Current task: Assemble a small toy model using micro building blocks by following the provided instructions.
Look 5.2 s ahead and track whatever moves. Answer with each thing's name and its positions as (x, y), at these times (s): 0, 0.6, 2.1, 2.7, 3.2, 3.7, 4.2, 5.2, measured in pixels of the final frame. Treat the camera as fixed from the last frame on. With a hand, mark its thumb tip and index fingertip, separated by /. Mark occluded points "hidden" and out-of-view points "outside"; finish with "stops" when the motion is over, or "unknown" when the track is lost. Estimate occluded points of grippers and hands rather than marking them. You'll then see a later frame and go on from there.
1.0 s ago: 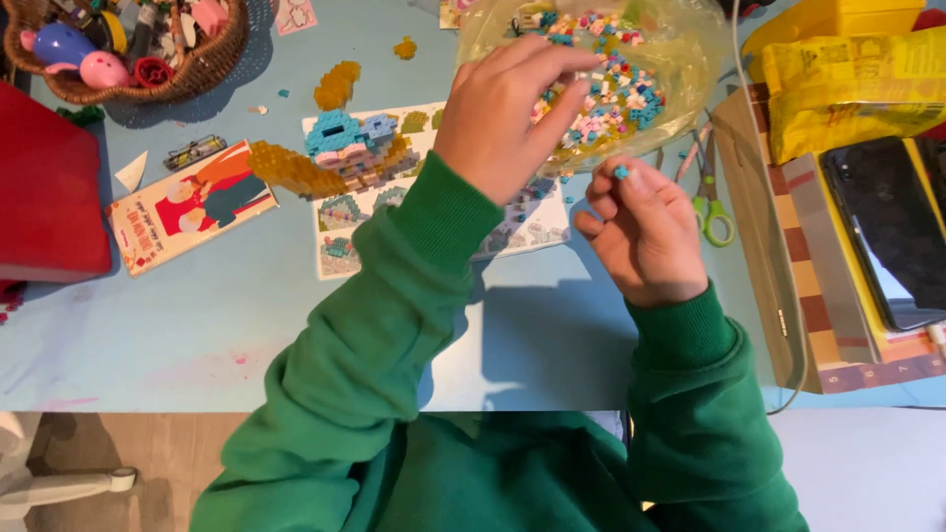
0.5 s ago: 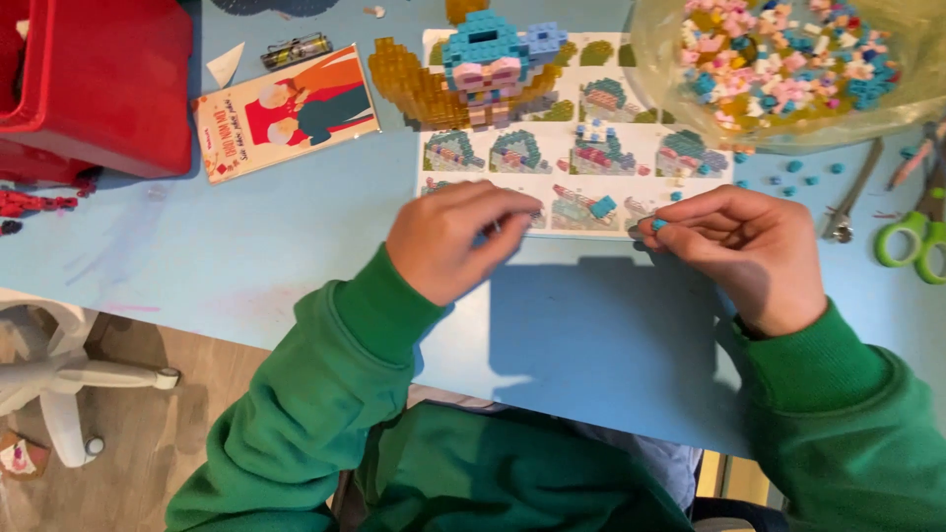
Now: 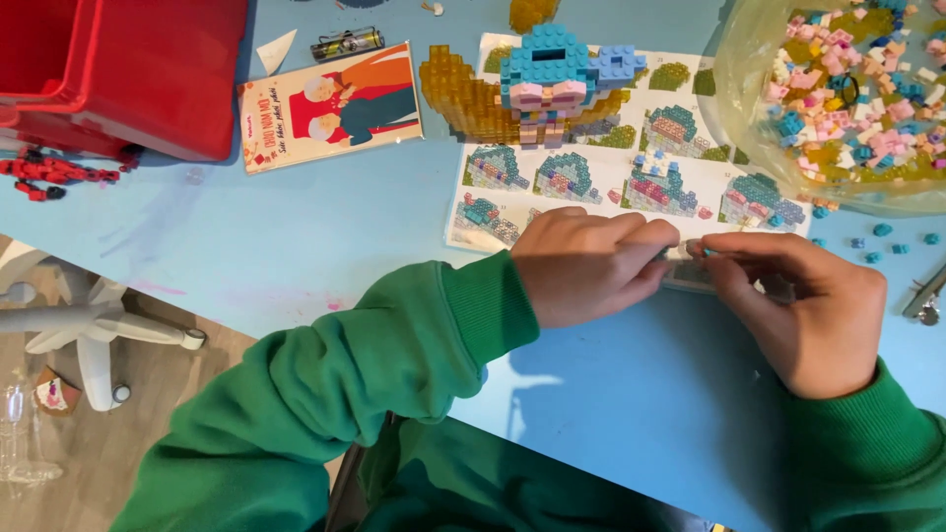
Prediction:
tiny blue micro brick: (705, 251) (722, 243) (684, 259) (683, 249) (686, 248) (689, 245) (689, 246) (677, 250)
left hand: (665, 262)/(664, 244) (678, 254)/(696, 227) (655, 304)/(665, 255) (620, 278)/(642, 239) (618, 281)/(635, 243) (623, 283)/(638, 239) (632, 275)/(656, 223) (635, 253)/(656, 234)
right hand: (720, 259)/(712, 241) (726, 253)/(729, 230) (683, 268)/(705, 251) (692, 253)/(693, 235) (689, 258)/(697, 229) (694, 257)/(711, 239) (695, 254)/(702, 234) (683, 253)/(694, 240)

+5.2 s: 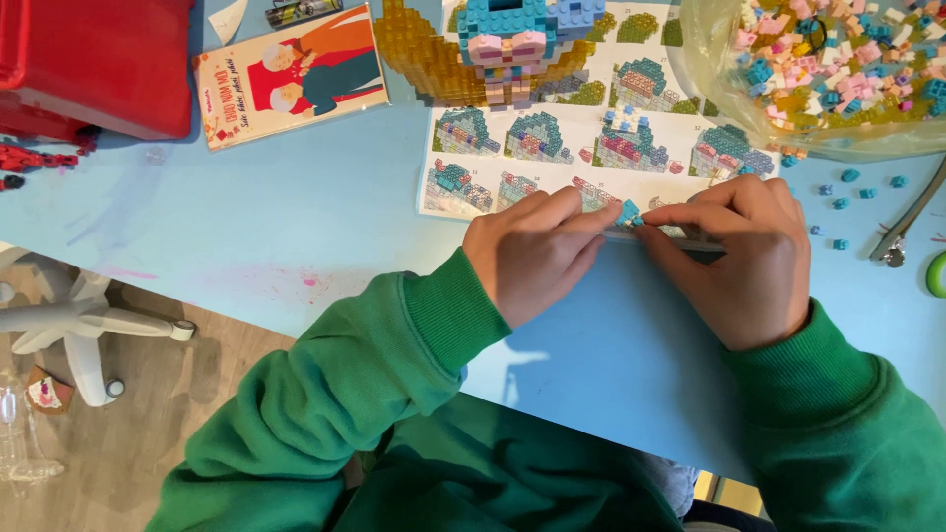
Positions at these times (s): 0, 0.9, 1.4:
left hand: (593, 227)/(613, 206) (617, 222)/(607, 224) (615, 223)/(611, 218)

